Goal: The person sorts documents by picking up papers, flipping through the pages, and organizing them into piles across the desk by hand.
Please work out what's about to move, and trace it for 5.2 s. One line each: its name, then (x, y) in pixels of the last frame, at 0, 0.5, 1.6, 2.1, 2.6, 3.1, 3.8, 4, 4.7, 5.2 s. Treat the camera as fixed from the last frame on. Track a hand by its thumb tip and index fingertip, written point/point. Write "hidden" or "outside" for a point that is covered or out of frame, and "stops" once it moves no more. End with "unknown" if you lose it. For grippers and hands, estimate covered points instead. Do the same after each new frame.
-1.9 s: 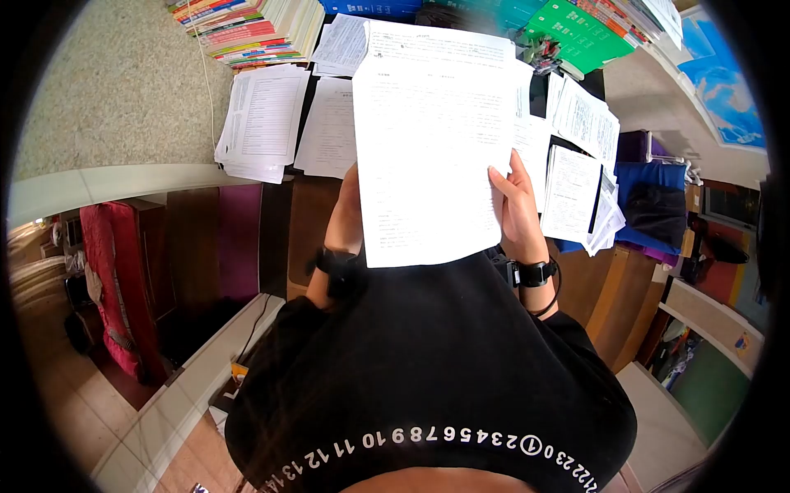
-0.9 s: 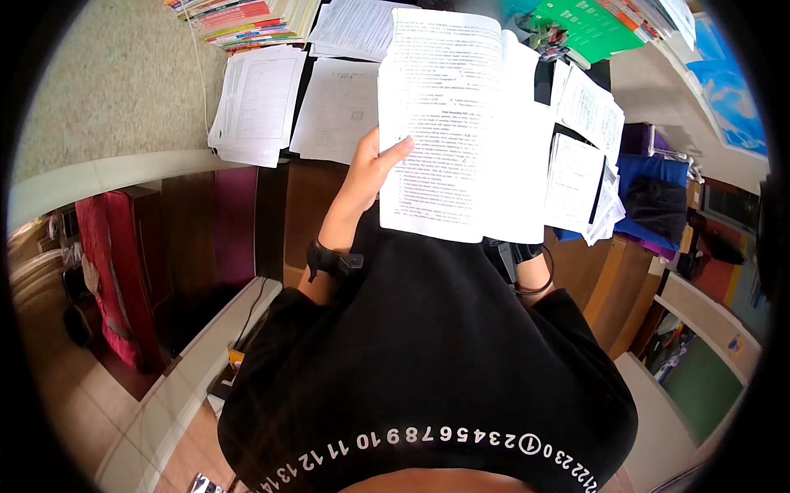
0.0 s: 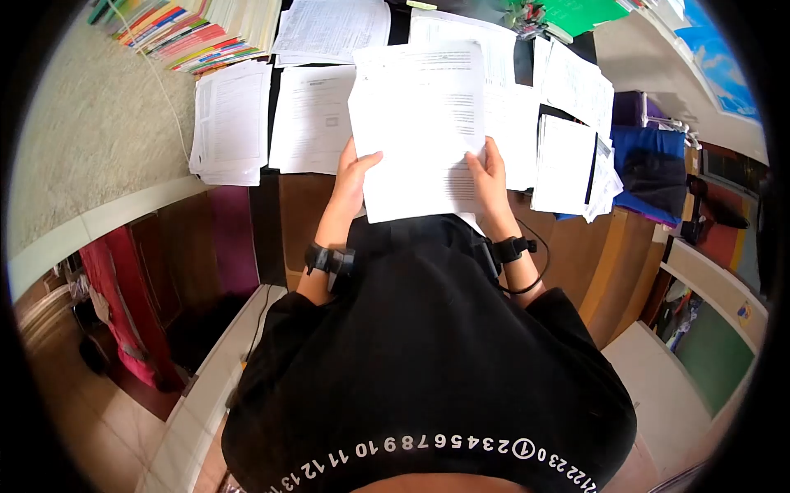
bundle of printed text pages: (420, 133) (407, 156) (461, 146) (630, 217) (604, 180) stops
folded worksheet with ruled table: (231, 120) (231, 120) (231, 120) (231, 120) (231, 120) (231, 120) (225, 116) (261, 94) (342, 105) (353, 85)
left hand: (379, 149)/(379, 132) (389, 144)/(393, 142) (445, 138)/(447, 138) (539, 175)/(536, 168) (498, 173)/(494, 169) (287, 164)/(274, 157) (236, 152)/(235, 145) (263, 139)/(263, 123) (304, 123)/(315, 118) (290, 116)/(298, 107)
right hand: (469, 155)/(469, 140) (456, 150)/(452, 146) (525, 181)/(531, 173) (634, 248)/(636, 245) (629, 227)/(630, 230) (603, 191)/(618, 190) (409, 122)/(417, 105) (309, 121)/(319, 113) (351, 115)/(370, 101) (386, 125)/(389, 116)

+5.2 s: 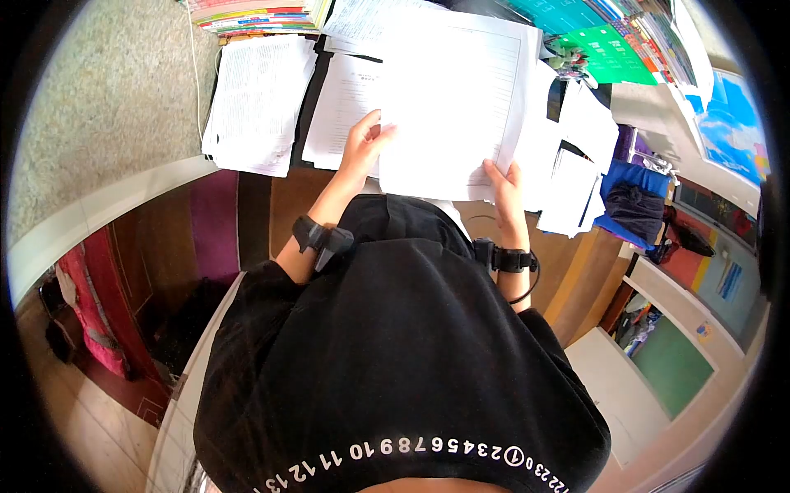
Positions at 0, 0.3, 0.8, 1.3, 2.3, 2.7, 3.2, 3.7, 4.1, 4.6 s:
folded worksheet with ruled table: (454, 108) (452, 106) (433, 96) (413, 98) (559, 168) (595, 202) (587, 195) (551, 173) (473, 181) (505, 210)
left hand: (398, 127)/(402, 117) (402, 121)/(406, 113) (379, 115)/(386, 108) (356, 123)/(360, 123) (535, 204)/(533, 186) (579, 231)/(577, 217) (577, 233)/(576, 218) (532, 206)/(530, 193) (484, 220)/(470, 202) (502, 231)/(496, 224)
right hand: (488, 161)/(485, 150) (495, 161)/(490, 154) (504, 185)/(500, 187) (487, 190)/(485, 183) (592, 240)/(588, 240) (608, 256)/(606, 250) (603, 247)/(600, 233) (591, 237)/(593, 219) (553, 230)/(544, 222) (541, 245)/(539, 225)

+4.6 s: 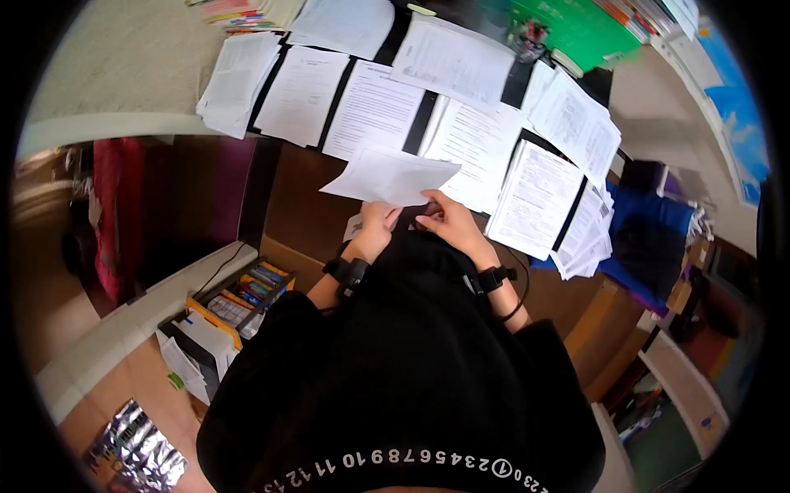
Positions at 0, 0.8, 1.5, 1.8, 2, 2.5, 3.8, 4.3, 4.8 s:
folded worksheet with ruled table: (390, 176) (387, 170) (364, 107) (356, 111) (386, 72) (453, 65) (435, 52) stops
left hand: (388, 202)/(384, 194) (378, 205)/(383, 195) (333, 131)/(342, 132) (326, 123)/(330, 124) (327, 98)/(329, 98) (268, 124)/(265, 124) (243, 98)/(234, 87) (243, 99)/(233, 87) (237, 80)/(238, 82)
right hand: (421, 219)/(423, 194) (405, 210)/(407, 211) (393, 156)/(386, 145) (410, 147)/(411, 124) (461, 110)/(462, 88) (502, 96)/(502, 84) (388, 84)/(416, 62) (403, 84)/(417, 63) (313, 83)/(323, 73)

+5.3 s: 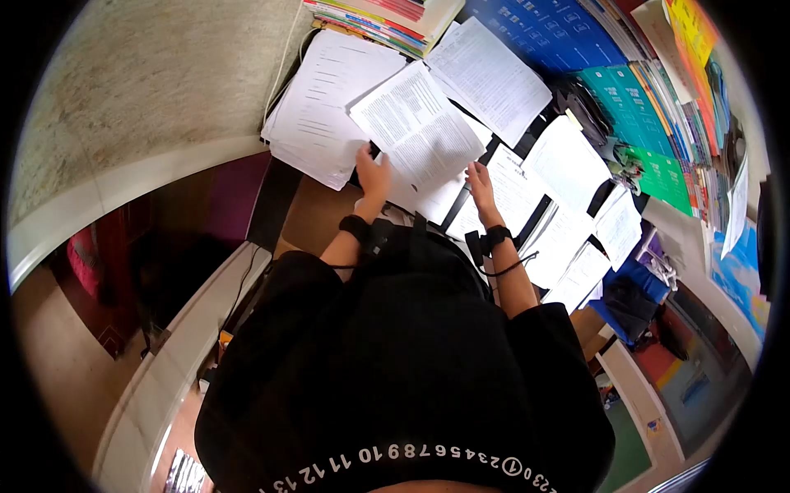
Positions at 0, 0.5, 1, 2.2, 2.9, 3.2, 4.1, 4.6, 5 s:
two-column densely printed paper: (416, 126) (430, 127) (498, 172) (587, 281) (610, 306) (586, 316) (591, 329) stops
left hand: (389, 152)/(374, 144) (406, 150)/(405, 149) (484, 219)/(486, 212) (556, 303)/(559, 291) (561, 333)/(584, 315) (558, 292)/(552, 275) (552, 331)/(561, 310) stops
right hand: (469, 166)/(473, 165) (449, 196)/(452, 189) (545, 238)/(538, 224) (603, 327)/(622, 315) (610, 333)/(622, 320) (612, 347)/(618, 334) (615, 337)/(635, 324) (613, 335)/(633, 320) (609, 330)/(630, 316)

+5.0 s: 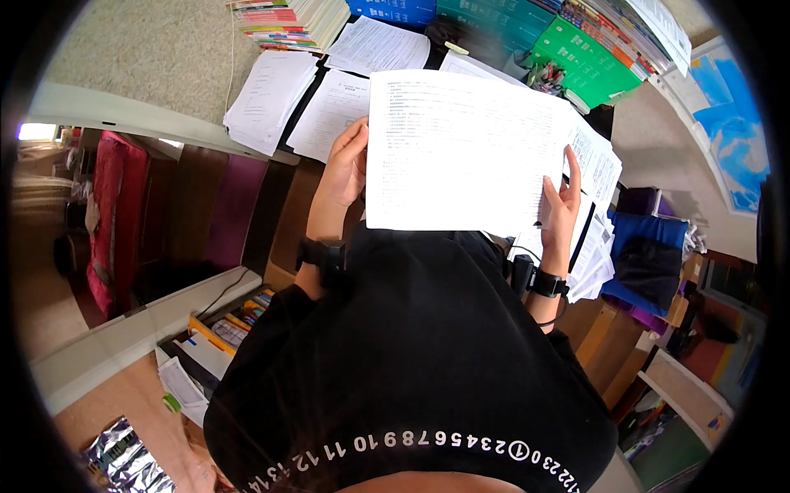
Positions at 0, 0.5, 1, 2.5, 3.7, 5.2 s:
two-column densely printed paper: (467, 152) (455, 151) (456, 151) (589, 165) (582, 153) (582, 153)
exam paper with barcode: hidden hidden hidden (395, 129) (484, 110) (487, 143)
left hand: (364, 125)/(383, 120) (363, 132)/(379, 127) (413, 127)/(428, 131) (342, 130)/(339, 120) (421, 145)/(415, 129) (409, 135)/(412, 134)
right hand: (544, 180)/(567, 150) (530, 181)/(550, 152) (498, 184)/(507, 162) (593, 209)/(596, 208) (514, 116)/(517, 104) (557, 144)/(563, 137)

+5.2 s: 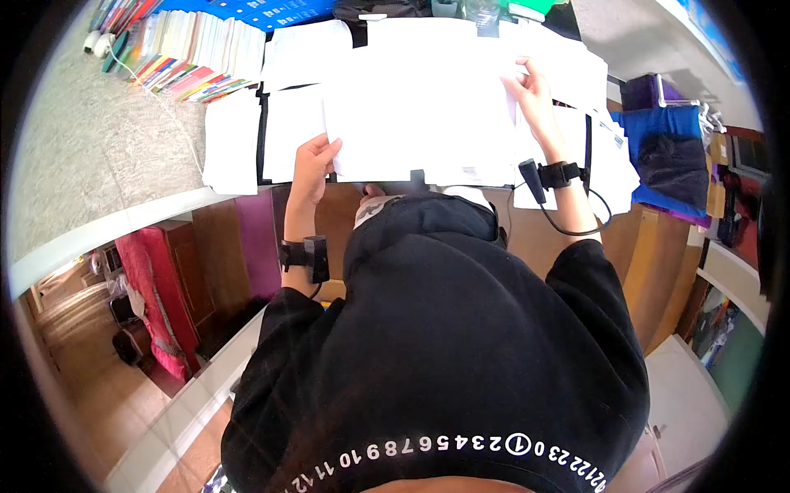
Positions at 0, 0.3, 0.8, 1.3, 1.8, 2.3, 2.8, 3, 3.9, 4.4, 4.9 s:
exam paper with barcode: (420, 111) (425, 112) (433, 112) (462, 125) (361, 169) (367, 135) (331, 162) (343, 175) (385, 192) (367, 174) (336, 154)
left hand: (339, 141)/(345, 136) (347, 137)/(348, 138) (342, 121)/(352, 129) (326, 120)/(325, 111) (322, 156)/(329, 134) (325, 166)/(333, 152) (288, 176)/(281, 157) (300, 176)/(290, 156) (342, 173)/(342, 167) (327, 170)/(329, 163) (295, 175)/(301, 174)
right hand: (502, 76)/(506, 65) (508, 79)/(512, 68) (520, 74)/(520, 73) (533, 55)/(533, 56) (460, 154)/(446, 162) (407, 76)/(379, 77) (369, 147)/(362, 137) (380, 176)/(369, 168) (437, 203)/(431, 192) (438, 165)/(432, 161) (392, 149)/(397, 146)

